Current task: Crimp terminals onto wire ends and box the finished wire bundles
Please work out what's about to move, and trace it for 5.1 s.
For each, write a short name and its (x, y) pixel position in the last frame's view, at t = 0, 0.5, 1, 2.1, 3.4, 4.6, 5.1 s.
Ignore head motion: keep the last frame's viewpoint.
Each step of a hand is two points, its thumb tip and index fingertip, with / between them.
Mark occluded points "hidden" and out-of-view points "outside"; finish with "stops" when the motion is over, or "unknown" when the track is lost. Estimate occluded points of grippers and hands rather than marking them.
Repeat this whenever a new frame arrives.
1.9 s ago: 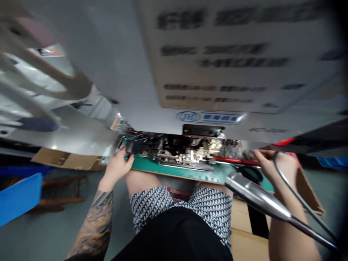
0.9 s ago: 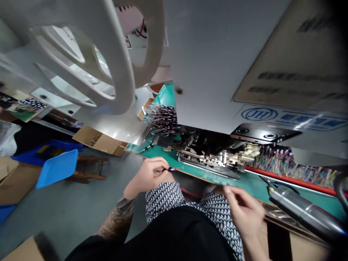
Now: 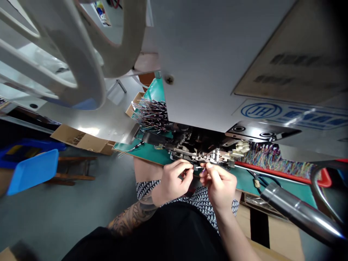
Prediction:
left hand: (191, 170)/(195, 170) (190, 166)/(194, 167) (189, 169)/(195, 170) (192, 172)/(194, 173) (192, 173)/(192, 177) (195, 171)/(196, 173) (195, 174)/(193, 175)
right hand: (206, 163)/(200, 167) (204, 158)/(201, 176) (203, 161)/(199, 169) (206, 163)/(203, 172) (203, 166)/(200, 175) (206, 160)/(204, 174) (203, 168)/(200, 168)

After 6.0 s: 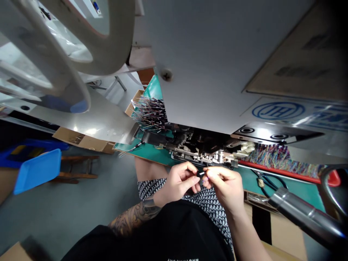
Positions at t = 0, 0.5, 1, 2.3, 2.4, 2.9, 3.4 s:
black-sleeved multicolor wire bundle: (200, 174) (200, 173) (201, 169) (199, 171) (199, 171) (199, 165) (200, 171)
left hand: (201, 178)/(195, 176) (197, 171)/(199, 176) (197, 170)/(202, 172) (197, 173)/(195, 177) (197, 172)/(195, 178) (195, 167)/(196, 168) (196, 174)/(198, 176)
right hand: (205, 170)/(204, 169) (207, 167)/(206, 173) (208, 161)/(206, 170) (208, 169)/(202, 169) (206, 170)/(203, 169) (206, 161)/(204, 168) (205, 171)/(204, 170)

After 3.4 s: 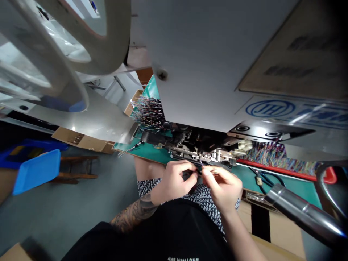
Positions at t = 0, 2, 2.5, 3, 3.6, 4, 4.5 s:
black-sleeved multicolor wire bundle: (136, 146) hidden hidden (170, 169) (196, 178) stops
left hand: (195, 173)/(197, 174) (143, 143)/(137, 141) (140, 142)/(133, 142) (172, 169)/(169, 170) (197, 181)/(196, 182) (201, 182)/(196, 183) (198, 181)/(196, 179)

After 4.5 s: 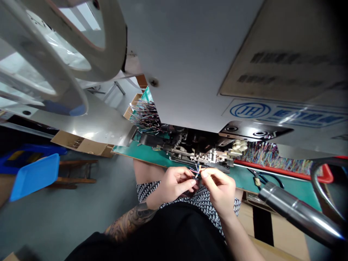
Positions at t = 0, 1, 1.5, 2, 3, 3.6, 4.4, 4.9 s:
black-sleeved multicolor wire bundle: (195, 178) (197, 168) (194, 174) (194, 175) (197, 169) (196, 178) (194, 178) (197, 171)
left hand: (196, 182)/(194, 181) (194, 169)/(199, 169) (197, 177)/(195, 179) (197, 178)/(194, 180) (195, 169)/(198, 169) (197, 181)/(197, 182) (198, 182)/(193, 183) (197, 174)/(196, 173)
right hand: (201, 171)/(200, 175) (204, 161)/(205, 179) (203, 168)/(201, 169) (202, 170)/(203, 175) (204, 163)/(206, 177) (201, 170)/(196, 174) (201, 173)/(201, 174) (204, 165)/(203, 168)

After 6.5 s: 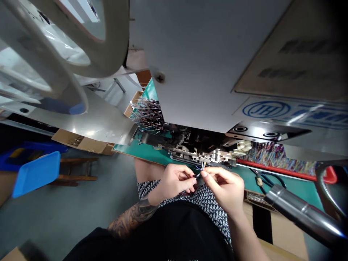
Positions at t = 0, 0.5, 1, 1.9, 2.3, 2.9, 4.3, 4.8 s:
black-sleeved multicolor wire bundle: (196, 176) (197, 175) (198, 167) (196, 173) (198, 169) (196, 176) (193, 183) (193, 181)
left hand: (201, 183)/(195, 181) (198, 179)/(194, 178) (195, 170)/(197, 172) (197, 176)/(195, 178) (197, 172)/(196, 174) (195, 181)/(193, 180) (193, 182)/(191, 184) (194, 184)/(193, 186)
right hand: (202, 172)/(202, 173) (206, 167)/(204, 173) (205, 160)/(206, 174) (205, 164)/(199, 169) (204, 158)/(200, 169) (204, 176)/(200, 176) (192, 190)/(198, 194) (192, 188)/(198, 193)

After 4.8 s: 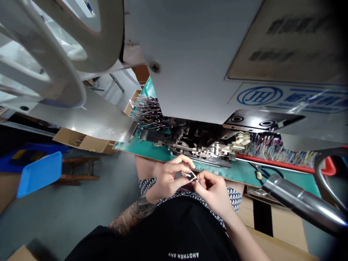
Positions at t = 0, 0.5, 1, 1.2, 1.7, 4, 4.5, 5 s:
black-sleeved multicolor wire bundle: hidden hidden hidden hidden hidden (152, 162) (192, 174) (193, 168)
left hand: (194, 178)/(193, 180) (191, 182)/(193, 184) (194, 180)/(195, 182) (194, 178)/(195, 180) (201, 178)/(203, 176) (152, 163)/(152, 165) (192, 178)/(191, 181) (192, 172)/(190, 175)
right hand: (192, 183)/(199, 188) (202, 177)/(196, 177) (202, 181)/(200, 183) (209, 175)/(205, 177) (199, 194)/(198, 183) (222, 176)/(222, 174) (198, 168)/(195, 173) (206, 168)/(208, 166)

